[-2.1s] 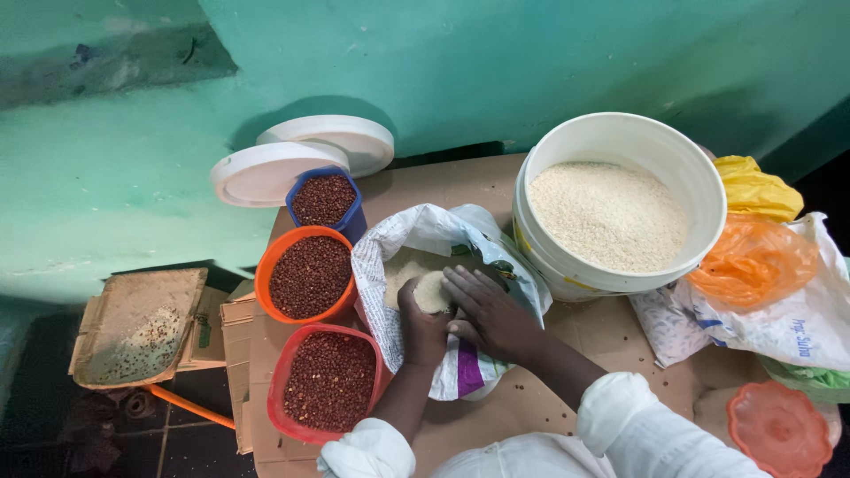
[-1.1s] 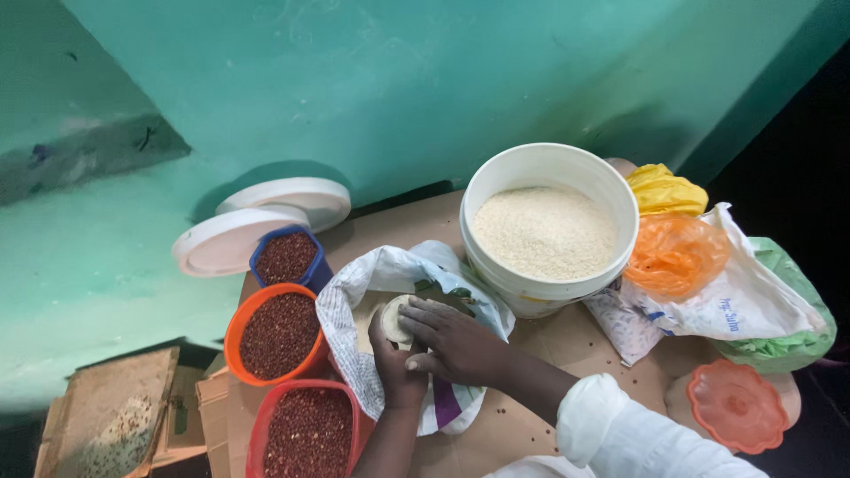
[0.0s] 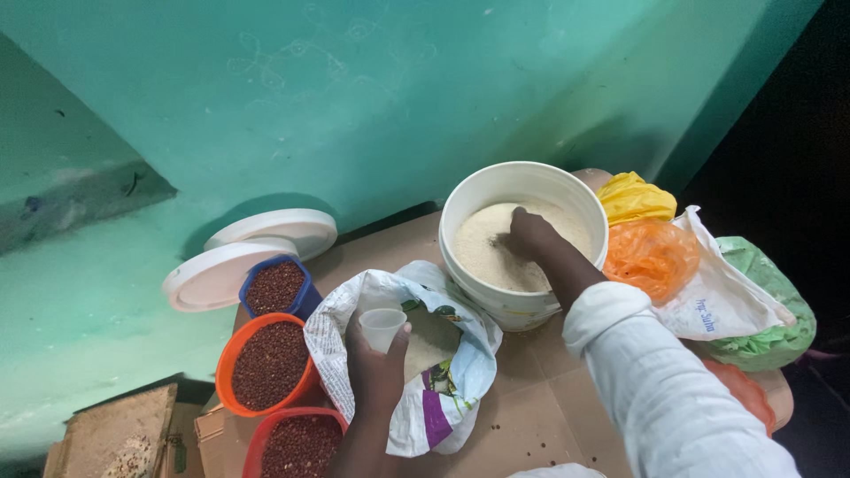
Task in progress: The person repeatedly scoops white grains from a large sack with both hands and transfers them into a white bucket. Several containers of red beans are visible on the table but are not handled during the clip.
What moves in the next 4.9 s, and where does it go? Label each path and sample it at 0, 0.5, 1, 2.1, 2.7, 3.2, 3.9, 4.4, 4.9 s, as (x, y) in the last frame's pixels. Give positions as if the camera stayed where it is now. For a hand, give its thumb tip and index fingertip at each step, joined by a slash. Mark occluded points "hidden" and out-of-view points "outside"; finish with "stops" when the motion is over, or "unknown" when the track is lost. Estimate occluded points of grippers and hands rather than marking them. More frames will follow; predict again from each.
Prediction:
small translucent plastic cup: (381, 328) hidden hidden (384, 387) (387, 377) (389, 369) (391, 373) (382, 360) (381, 349)
left hand: (408, 330)/(359, 309) (407, 381)/(369, 365) (399, 380)/(355, 362) (401, 391)/(358, 367) (409, 386)/(368, 350) (403, 377)/(372, 356) (404, 382)/(372, 368) (400, 364)/(371, 350) (400, 349)/(371, 334)
right hand: (494, 240)/(516, 219) (411, 372)/(415, 358) (417, 390)/(431, 384) (413, 375)/(412, 367) (393, 361)/(403, 338) (401, 365)/(418, 356) (397, 344)/(414, 350) (386, 381)/(380, 349) (380, 398)/(374, 352)

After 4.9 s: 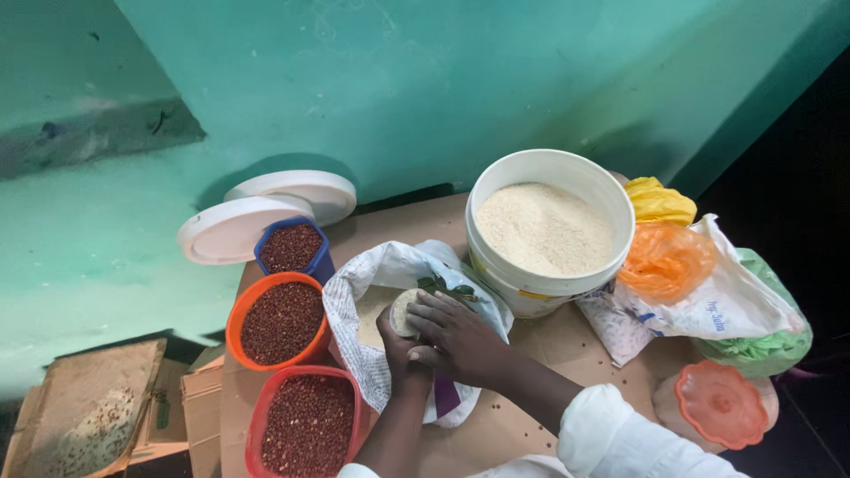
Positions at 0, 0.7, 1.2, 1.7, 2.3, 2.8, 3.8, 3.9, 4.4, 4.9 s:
small translucent plastic cup: (409, 313) (538, 217) hidden hidden (400, 342) (399, 334) (540, 232) (545, 230) (401, 338) hidden
left hand: (429, 315)/(399, 298) (540, 239)/(524, 192) (420, 339)/(380, 320) (421, 358)/(384, 336) (410, 351)/(387, 329) (421, 340)/(384, 323) (526, 245)/(540, 198) (533, 242)/(539, 196) (423, 333)/(377, 314) (404, 343)/(360, 333)
right hand: (413, 358)/(409, 313) (570, 239)/(568, 240) (453, 310)/(453, 300) (423, 338)/(425, 329) (395, 344)/(400, 326) (403, 361)/(395, 315) (559, 233)/(563, 213) (561, 246)/(568, 224) (451, 322)/(451, 317) (416, 368)/(441, 354)

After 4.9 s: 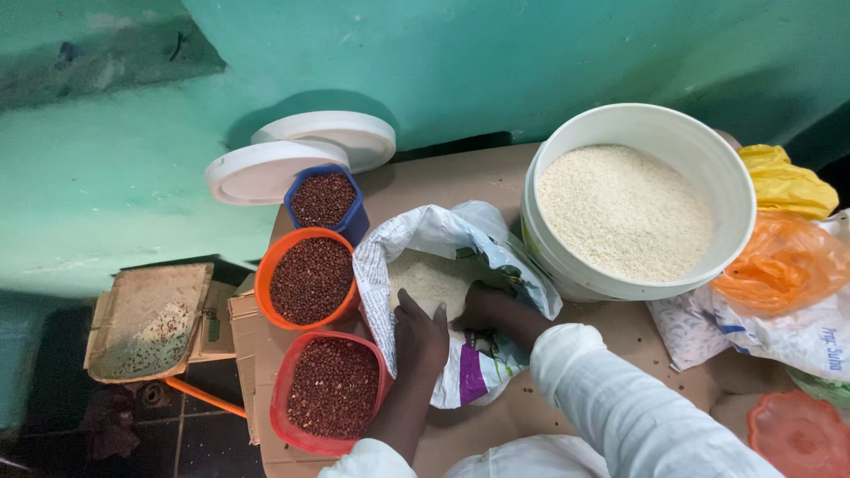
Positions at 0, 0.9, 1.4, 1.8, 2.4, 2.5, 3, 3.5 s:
small translucent plastic cup: hidden hidden hidden (436, 295) (441, 300) (439, 298) (503, 250) (589, 221)
left hand: (444, 309)/(398, 292) (442, 318)/(412, 288) (447, 317)/(414, 286) (438, 296)/(426, 288) (462, 313)/(425, 286) (465, 313)/(425, 285) (538, 271)/(489, 219) (601, 241)/(580, 166)
right hand: (454, 330)/(481, 317) (432, 294)/(438, 280) (429, 291)/(437, 277) (432, 347)/(426, 299) (445, 330)/(446, 270) (446, 349)/(442, 281) (520, 300)/(528, 236) (627, 237)/(634, 247)

